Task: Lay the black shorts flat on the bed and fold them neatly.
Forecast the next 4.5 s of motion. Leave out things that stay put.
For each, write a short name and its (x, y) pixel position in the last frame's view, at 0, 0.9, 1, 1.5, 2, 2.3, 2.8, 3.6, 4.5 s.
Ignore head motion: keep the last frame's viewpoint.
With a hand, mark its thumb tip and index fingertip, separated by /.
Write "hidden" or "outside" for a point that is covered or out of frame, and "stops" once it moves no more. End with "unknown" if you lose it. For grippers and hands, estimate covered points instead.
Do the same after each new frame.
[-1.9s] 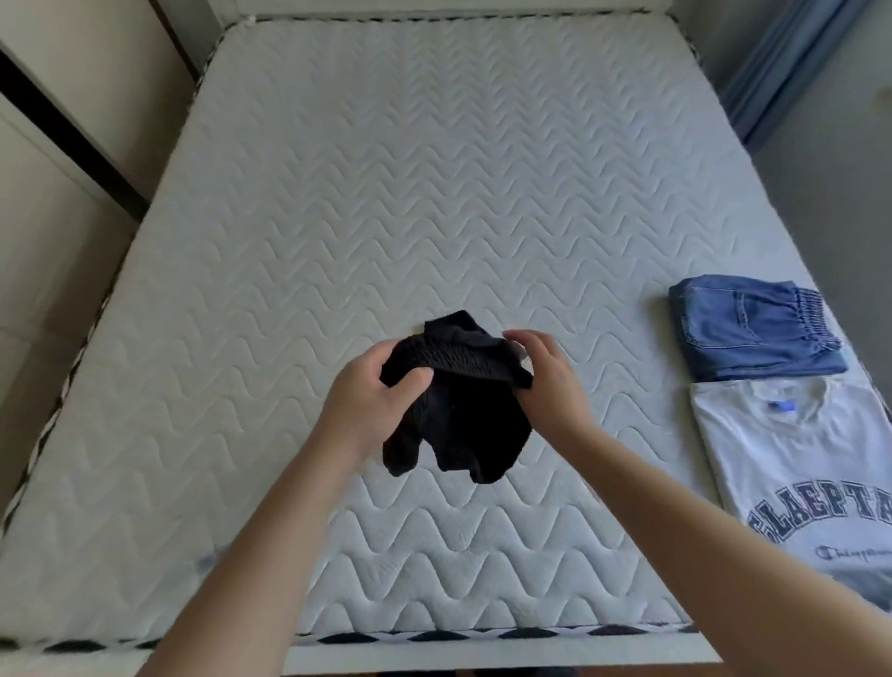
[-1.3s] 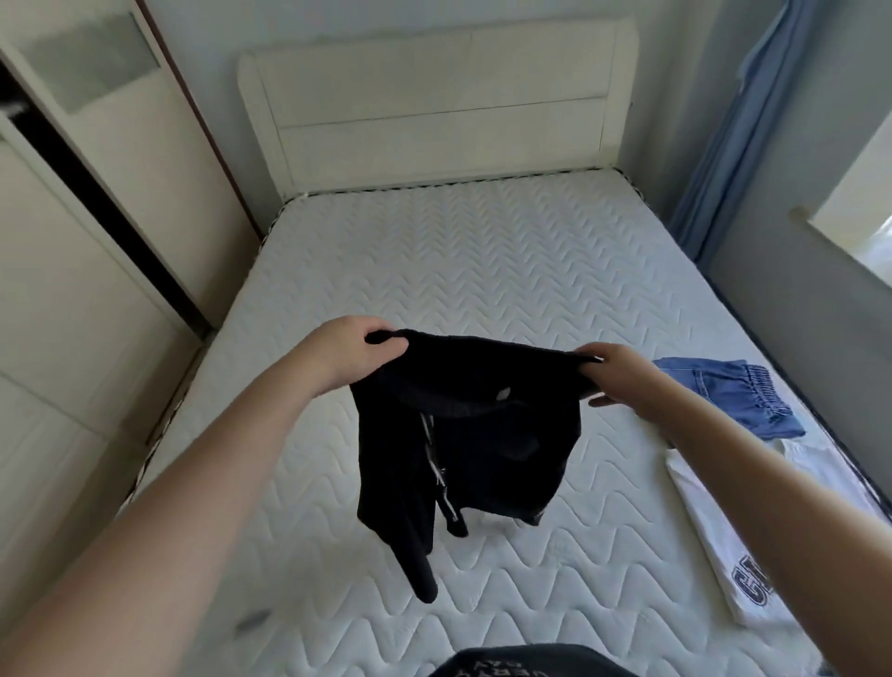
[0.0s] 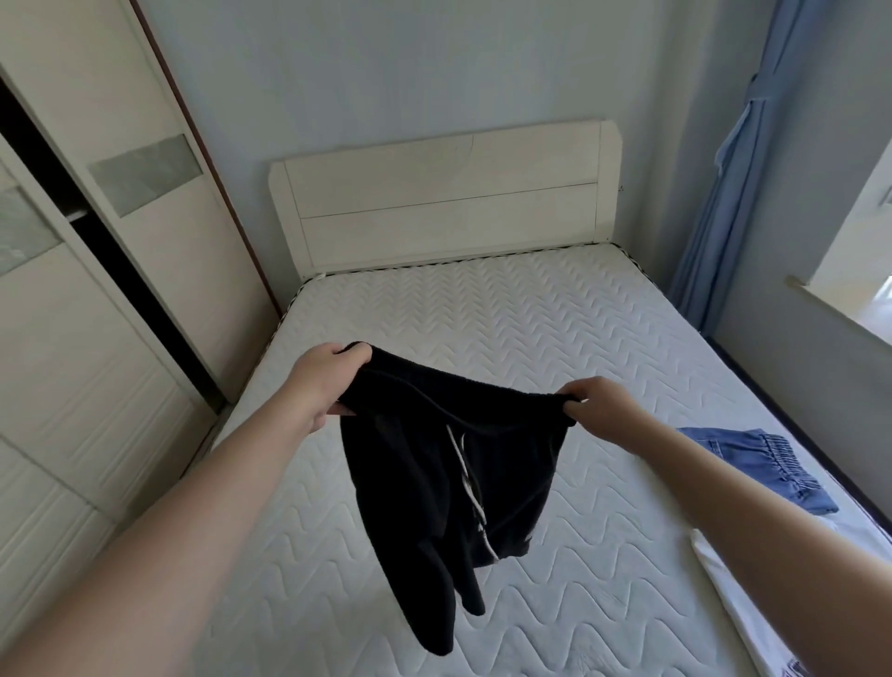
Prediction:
black shorts: (446, 468) (454, 436) (457, 432) (493, 409) (481, 416) (486, 418) (505, 428) (492, 424) (470, 420)
left hand: (368, 355)/(369, 367) (366, 301)/(372, 306) (395, 340)/(379, 299) (391, 317)/(393, 310) (379, 288)/(381, 305) (393, 325)/(376, 323) (391, 341)/(393, 345) (445, 310)/(446, 326) (454, 299)/(457, 320)
right hand: (572, 408)/(554, 411) (573, 351)/(570, 348) (577, 337)/(572, 340) (608, 291)/(589, 291) (596, 341)/(607, 324) (620, 308)/(622, 310) (612, 315)/(585, 322) (530, 317)/(518, 325) (497, 324)/(464, 318)

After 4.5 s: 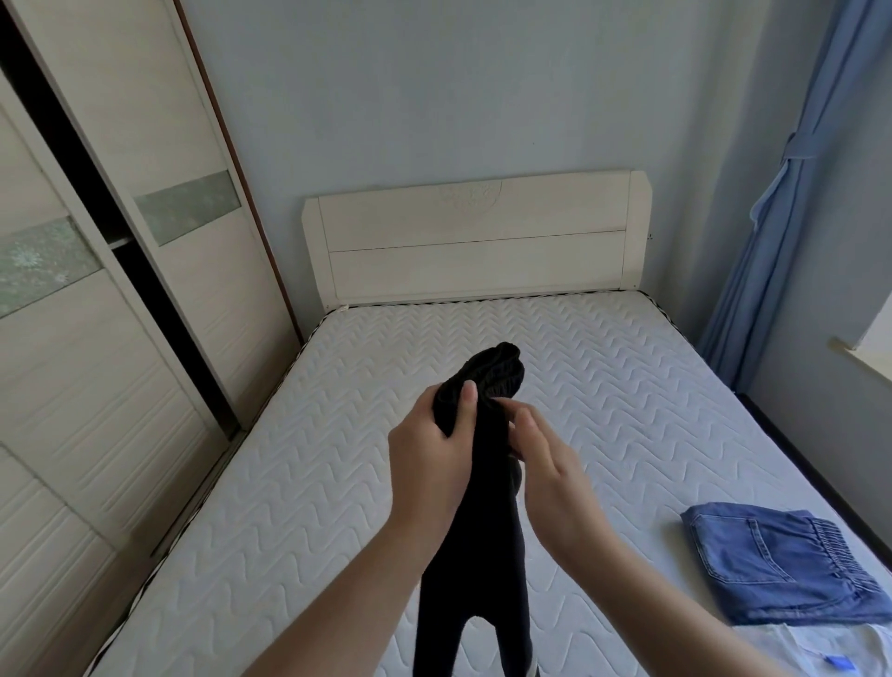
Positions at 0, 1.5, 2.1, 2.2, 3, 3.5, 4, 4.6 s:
black shorts: (481, 523) (491, 541) (542, 559) (550, 563) (474, 574) outside outside outside
left hand: (471, 381)/(474, 403) (421, 418)/(432, 386) (529, 497)/(513, 417) (529, 466)/(520, 431) (466, 497)/(475, 457) outside/(234, 619) outside outside
right hand: (517, 415)/(481, 401) (540, 426)/(541, 405) (520, 455)/(529, 419) (539, 458)/(550, 422) (568, 618)/(549, 625) outside/(589, 639) outside outside

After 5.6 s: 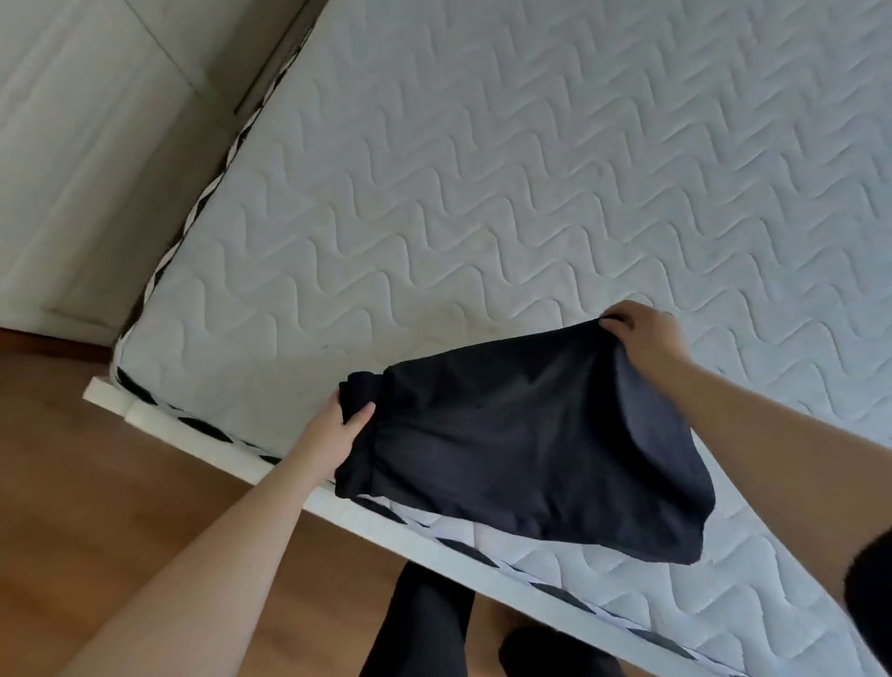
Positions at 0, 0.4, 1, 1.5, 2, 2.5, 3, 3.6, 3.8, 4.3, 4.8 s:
black shorts: (532, 436) (503, 410) (511, 408) (543, 410) (528, 411) (531, 412) (533, 407) (539, 406) (531, 408) (532, 408) (541, 403)
left hand: (372, 401)/(358, 386) (361, 369)/(334, 353) (538, 349)/(540, 327) (623, 348)/(606, 345) (594, 359)/(575, 358) (573, 304)/(571, 305) (582, 318)/(576, 299) (579, 312)/(574, 312) (579, 334)/(580, 319) (575, 315)/(573, 298) (583, 296)/(589, 294)
right hand: (603, 319)/(599, 322) (560, 306)/(558, 296) (678, 370)/(675, 367) (652, 394)/(656, 390) (651, 369)/(654, 375) (676, 348)/(676, 354) (661, 349)/(668, 338) (674, 356)/(677, 351) (605, 444)/(612, 398) (705, 341)/(695, 336) (667, 346)/(682, 346)

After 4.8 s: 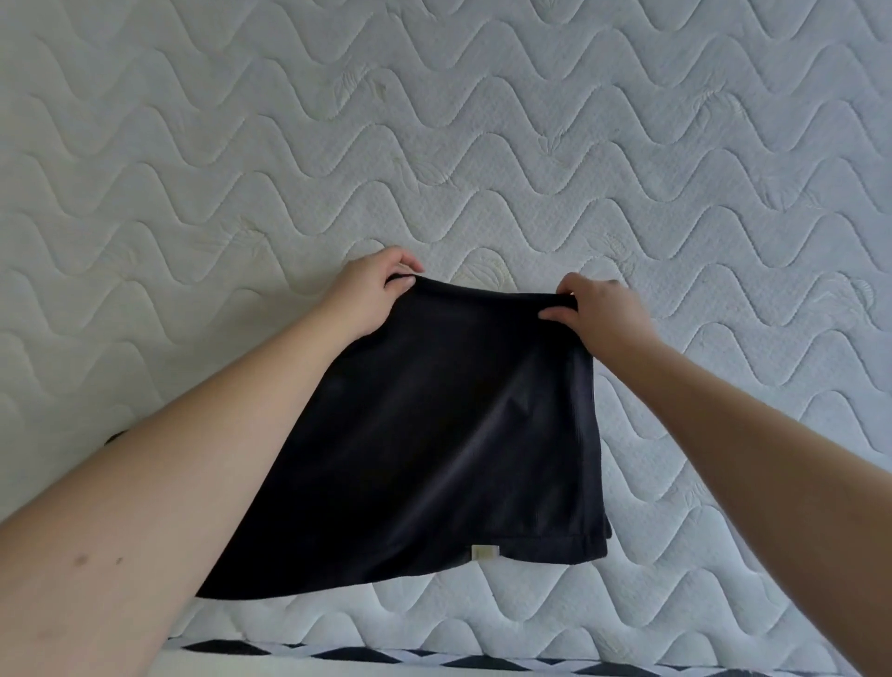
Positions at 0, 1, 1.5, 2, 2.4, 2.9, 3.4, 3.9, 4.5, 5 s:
black shorts: (397, 444) (383, 446) (399, 457) (395, 455) (395, 461) (421, 460) (409, 470) (393, 464) (408, 460) (403, 449)
left hand: (410, 279)/(418, 272) (497, 550)/(530, 511) (561, 510)/(547, 504) (589, 551)/(599, 515) (593, 525)/(587, 488) (572, 331)/(561, 299) (556, 295)/(560, 288) (555, 303)/(546, 287) (565, 283)/(555, 269) (432, 306)/(416, 289)
right hand: (540, 307)/(563, 297) (577, 509)/(601, 530) (608, 496)/(582, 513) (602, 552)/(597, 575) (617, 505)/(609, 525) (590, 552)/(600, 540) (579, 561)/(593, 557) (581, 525)/(599, 531) (615, 524)/(647, 539) (551, 340)/(585, 284)

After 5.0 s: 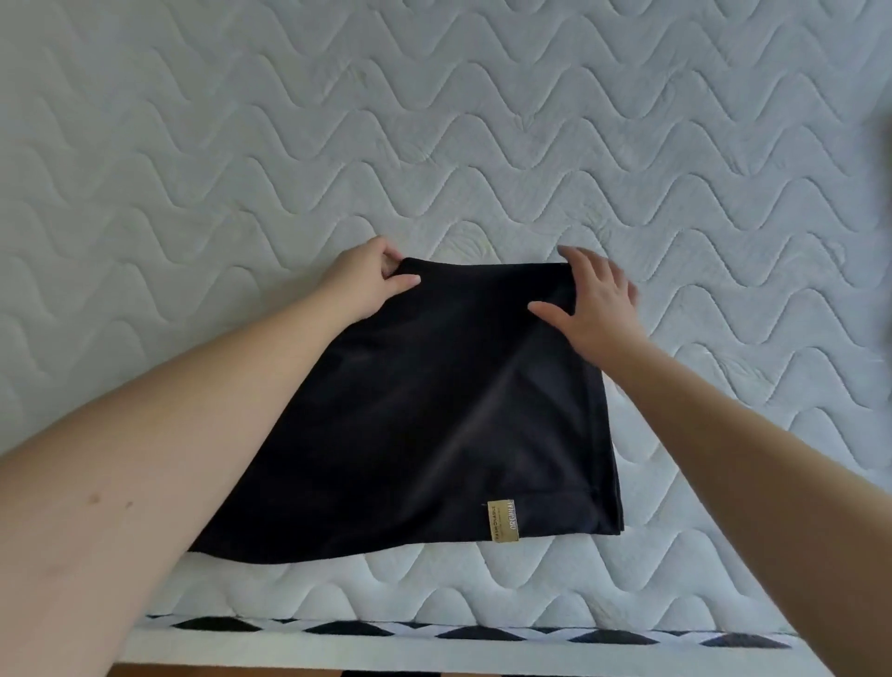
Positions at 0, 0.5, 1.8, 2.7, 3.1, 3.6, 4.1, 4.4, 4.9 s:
black shorts: (390, 416) (394, 413) (361, 448) (360, 452) (377, 452) (350, 455) (265, 495) (252, 502) (234, 491)
left hand: (415, 276)/(400, 262) (424, 269)/(415, 252) (444, 441)/(442, 428) (445, 427)/(438, 381) (403, 438)/(390, 389) (401, 449)/(456, 415) (307, 427)/(335, 398) (181, 409)/(259, 395) (152, 423)/(196, 419)
right hand: (530, 301)/(561, 247) (545, 291)/(547, 275) (578, 439)/(562, 396) (572, 384)/(605, 351) (570, 388)/(590, 395) (563, 407)/(569, 390) (352, 427)/(363, 422) (241, 440)/(251, 430) (233, 386)/(222, 384)

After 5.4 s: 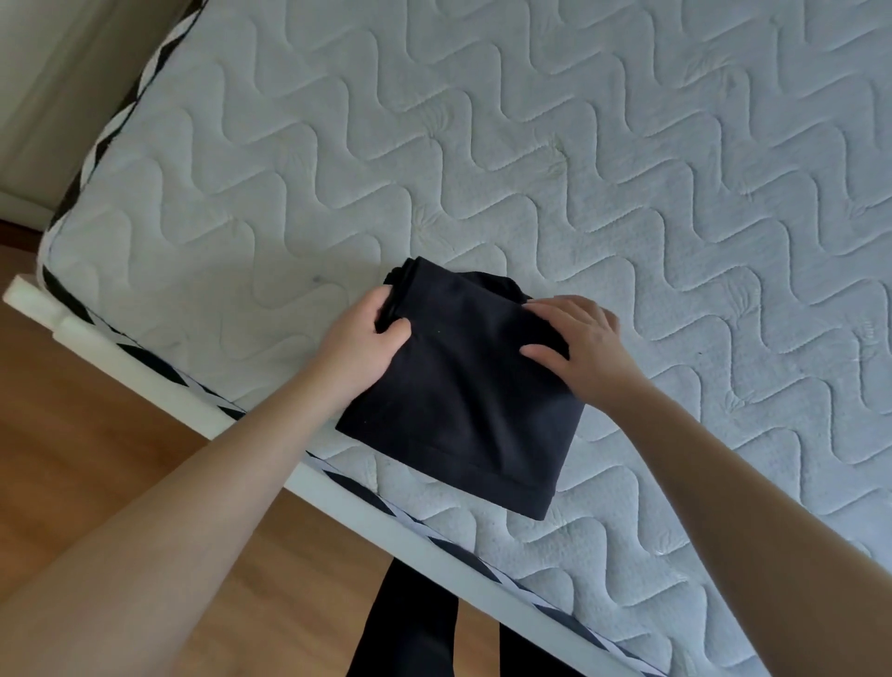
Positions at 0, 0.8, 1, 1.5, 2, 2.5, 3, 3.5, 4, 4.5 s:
black shorts: (467, 388) (463, 385) (461, 384) (454, 387) (459, 383) (464, 387) (475, 387) (456, 380) (465, 387) (804, 257)
left hand: (405, 320)/(416, 300) (416, 300)/(411, 277) (417, 300)/(411, 281) (414, 286)/(412, 279) (409, 288)/(401, 278) (515, 354)/(530, 310) (525, 323)/(502, 300) (455, 285)/(434, 265) (419, 327)/(419, 290) (622, 246)/(655, 217)
right hand: (523, 343)/(524, 308) (514, 304)/(521, 308) (514, 311)/(515, 313) (505, 307)/(539, 312) (555, 365)/(560, 315) (559, 369)/(568, 339) (579, 346)/(598, 341) (577, 329)/(584, 346) (590, 329)/(592, 332) outside

